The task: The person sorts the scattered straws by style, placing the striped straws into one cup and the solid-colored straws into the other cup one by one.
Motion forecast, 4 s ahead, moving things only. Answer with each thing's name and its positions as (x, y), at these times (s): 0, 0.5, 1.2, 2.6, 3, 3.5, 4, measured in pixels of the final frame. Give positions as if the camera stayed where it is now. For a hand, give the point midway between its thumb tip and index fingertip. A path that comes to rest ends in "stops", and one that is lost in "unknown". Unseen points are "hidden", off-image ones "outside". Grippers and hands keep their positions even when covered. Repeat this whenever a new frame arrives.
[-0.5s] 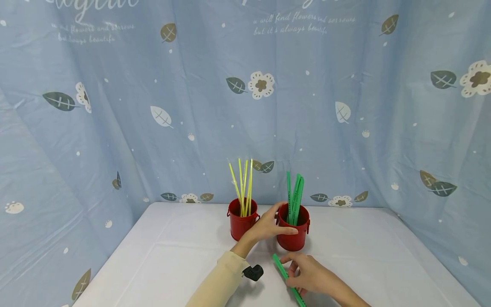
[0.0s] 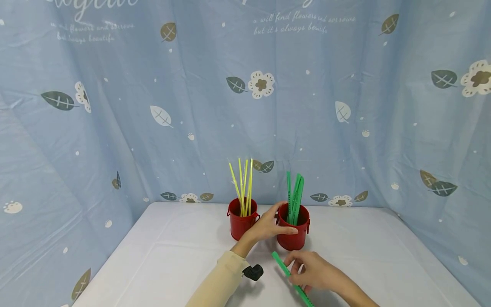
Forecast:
green straw: (293, 281) (297, 276) (306, 251) (316, 182) (309, 187) (304, 196) hidden
right hand: (286, 278) (290, 271) (298, 233) (321, 168) (313, 174) (306, 189) (308, 199)

